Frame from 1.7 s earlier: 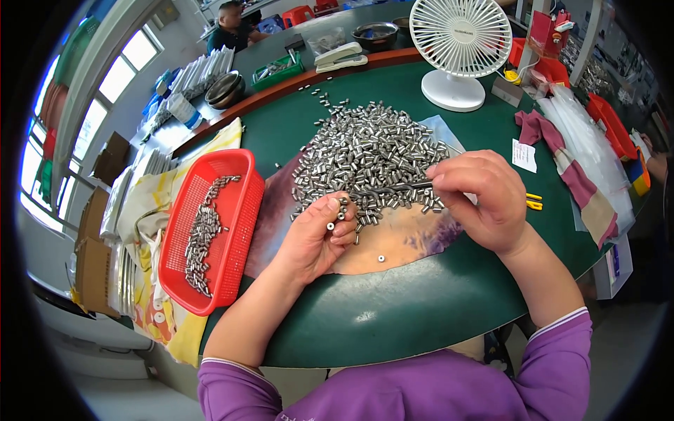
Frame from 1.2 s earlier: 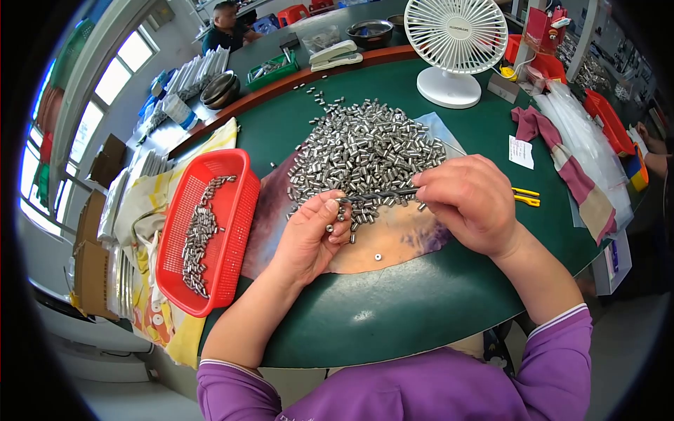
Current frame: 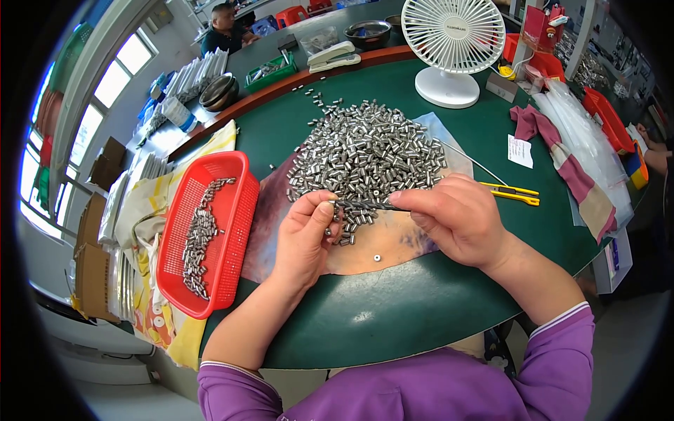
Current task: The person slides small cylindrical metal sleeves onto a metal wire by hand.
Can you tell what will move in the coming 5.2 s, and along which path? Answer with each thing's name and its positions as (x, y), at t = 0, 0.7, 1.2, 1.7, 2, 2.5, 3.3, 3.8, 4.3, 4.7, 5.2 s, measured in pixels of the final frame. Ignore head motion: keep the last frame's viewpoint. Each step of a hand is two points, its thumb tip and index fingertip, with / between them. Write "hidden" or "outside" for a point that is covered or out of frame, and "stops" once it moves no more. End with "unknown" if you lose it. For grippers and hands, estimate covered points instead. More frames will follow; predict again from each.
black drill bit: (379, 206) (378, 202) (377, 208) (377, 208) (379, 207) (397, 202) (378, 204) (381, 208) (380, 205) (382, 215) (395, 218)
left hand: (327, 203)/(334, 198) (318, 197)/(334, 196) (324, 200)/(331, 197) (326, 204)/(327, 198) (326, 205)/(329, 200) (325, 205)/(329, 199) (323, 200)/(336, 202) (330, 206)/(334, 203) (330, 204)/(336, 203) (318, 195)/(328, 201) (317, 193)/(333, 203)
right hand: (416, 214)/(397, 198) (425, 208)/(409, 193) (423, 219)/(402, 203) (414, 216)/(398, 193) (418, 212)/(401, 193) (423, 195)/(408, 172) (427, 217)/(405, 196) (417, 212)/(403, 190) (417, 211)/(399, 192) (413, 219)/(399, 199) (421, 196)/(406, 183)

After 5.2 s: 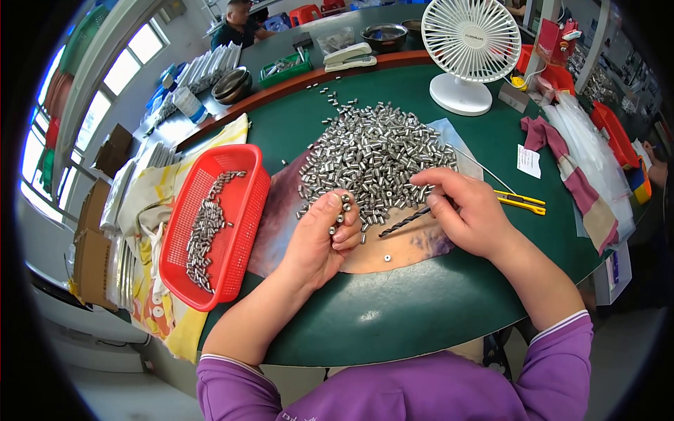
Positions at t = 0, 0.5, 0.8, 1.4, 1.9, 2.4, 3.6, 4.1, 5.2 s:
black drill bit: (406, 220) (407, 251) (406, 251) (406, 251) (406, 251) (406, 251) (410, 248) (410, 230) (407, 197)
bunch of small metal sleeves: (340, 216) (353, 227) (360, 232) (367, 244) (370, 246) hidden hidden hidden hidden
small metal sleeve: hidden hidden hidden hidden hidden (405, 220) (358, 213) (347, 202) (350, 208)
left hand: (332, 190)/(347, 201) (347, 201)/(364, 212) (356, 206)/(372, 221) (371, 213)/(381, 221) (376, 214)/(387, 224) (287, 167)/(288, 164) (357, 217)/(357, 205) (340, 204)/(343, 195) (342, 203)/(352, 209)
right hand: (434, 199)/(420, 185) (420, 222)/(398, 207) (418, 224)/(386, 200) (392, 254)/(380, 235) (387, 248)/(384, 233) (409, 227)/(411, 214) (439, 232)/(436, 218) (442, 222)/(443, 215) (445, 196)/(444, 182)

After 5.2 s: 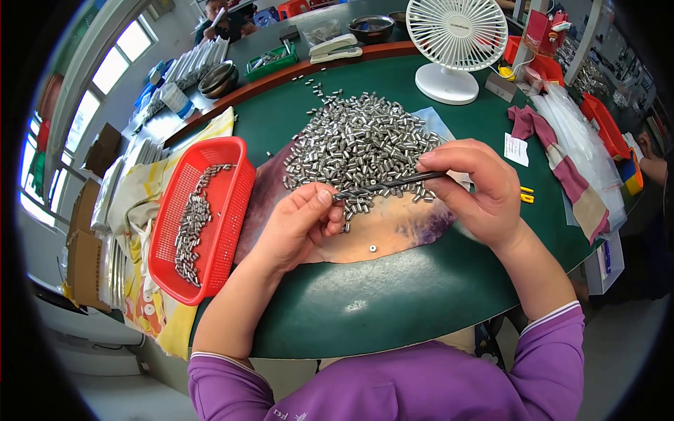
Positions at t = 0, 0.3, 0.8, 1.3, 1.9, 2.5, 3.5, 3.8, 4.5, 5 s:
black drill bit: (390, 184) (383, 187) (384, 187) (383, 193) (383, 186) (386, 176) (382, 191) (379, 195) (379, 197) (392, 179)
small metal sleeve: (334, 197) (331, 195) (326, 197) (326, 201) (328, 195) (312, 184) (329, 196) (327, 202) (329, 203) (308, 191)
left hand: (325, 192)/(335, 197) (327, 196)/(332, 193) (325, 202)/(325, 193) (326, 207)/(323, 197) (324, 200)/(325, 191) (297, 181)/(316, 185) (324, 197)/(327, 198) (326, 206)/(325, 197) (328, 205)/(326, 198) (289, 179)/(315, 199)
right hand: (428, 182)/(426, 167) (424, 187)/(424, 170) (422, 187)/(428, 170) (420, 191)/(432, 192) (418, 189)/(425, 176) (419, 178)/(423, 173) (413, 197)/(423, 184) (412, 191)/(423, 206) (411, 198)/(421, 197) (425, 179)/(422, 178)

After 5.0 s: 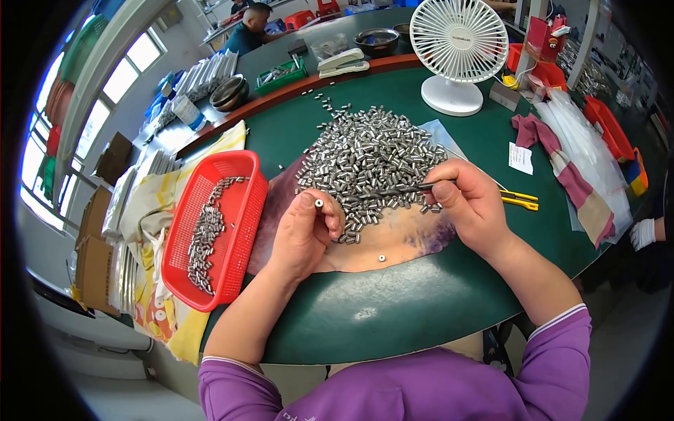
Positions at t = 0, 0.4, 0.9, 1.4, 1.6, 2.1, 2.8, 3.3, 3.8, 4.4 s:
black drill bit: (398, 191) (368, 280) (369, 286) (379, 270) (427, 117) (451, 137) (456, 150) stops
small metal sleeve: (319, 203) (347, 225) (356, 231) (352, 229) (348, 222) (349, 210) hidden hidden hidden hidden
left hand: (301, 192)/(326, 210) (332, 206)/(352, 235) (345, 212)/(362, 241) (345, 210)/(359, 240) (338, 207)/(356, 230) (341, 211)/(346, 200) (205, 224)/(195, 203) (360, 242)/(367, 201) (375, 246)/(380, 202) (366, 247)/(379, 209)
right hand: (430, 190)/(427, 189) (396, 277)/(396, 252) (391, 284)/(392, 261) (410, 259)/(406, 235) (464, 134)/(456, 140) (474, 144)/(480, 143) (395, 237)/(390, 228) (399, 221)/(395, 212) (405, 230)/(399, 220) (407, 240)/(406, 233)

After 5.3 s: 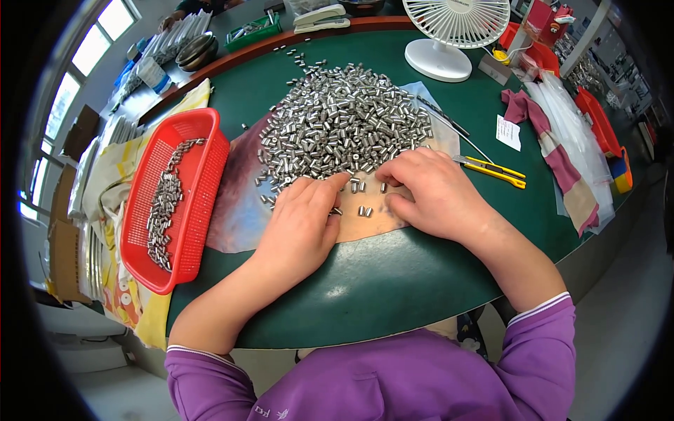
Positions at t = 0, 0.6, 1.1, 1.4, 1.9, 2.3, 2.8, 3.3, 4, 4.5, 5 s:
bunch of small metal sleeves: (364, 212) (361, 210) (362, 210) (361, 210) (361, 210) (361, 210) (347, 213) (355, 212) (362, 217) (361, 222) (360, 226)
left hand: (330, 219)/(344, 174) (339, 216)/(352, 174) (339, 217)/(352, 168) (339, 213)/(358, 163) (341, 216)/(345, 159) (319, 212)/(320, 203) (310, 221)/(314, 214) (324, 223)/(331, 214) (351, 227)/(352, 170) (351, 232)/(353, 170) (351, 237)/(353, 173)
right hand: (393, 195)/(389, 181) (391, 208)/(394, 198) (375, 217)/(374, 204) (373, 219)/(369, 201) (377, 205)/(375, 195) (397, 194)/(392, 198) (384, 207)/(375, 211) (383, 203)/(375, 199) (375, 223)/(376, 209) (373, 229)/(372, 214) (373, 236)/(373, 218)

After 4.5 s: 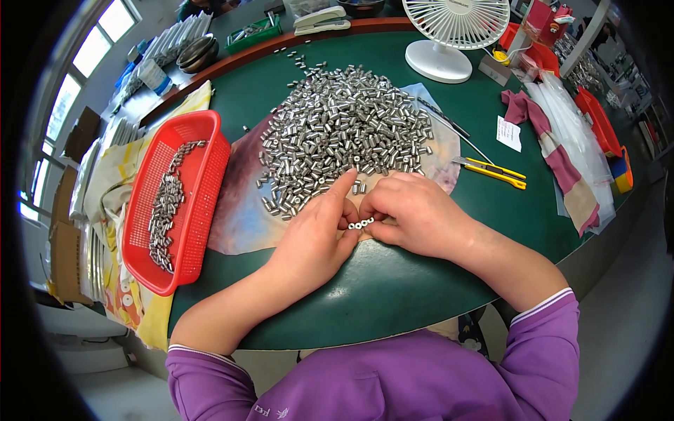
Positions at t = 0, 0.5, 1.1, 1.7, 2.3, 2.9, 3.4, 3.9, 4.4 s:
black drill bit: (443, 117) (443, 117) (443, 117) (443, 117) (443, 117) (438, 115) (393, 104) (364, 157) (355, 165)
bunch of small metal sleeves: (361, 224) (360, 227) (360, 226) (363, 224) (344, 207) (323, 188) (310, 178) (315, 177) (315, 181)
left hand: (351, 233)/(353, 172) (351, 239)/(353, 175) (352, 238)/(352, 176) (361, 236)/(366, 204) (358, 230)/(360, 218) (319, 175)/(330, 186) (302, 164)/(313, 172) (304, 165)/(317, 165) (307, 167)/(315, 162)
right hand: (373, 230)/(372, 215) (373, 237)/(373, 220) (375, 235)/(372, 219) (394, 182)/(387, 169) (395, 170)/(389, 161) (459, 128)/(463, 128) (443, 113)/(445, 105) (415, 166)/(408, 153) (415, 184)/(396, 164)

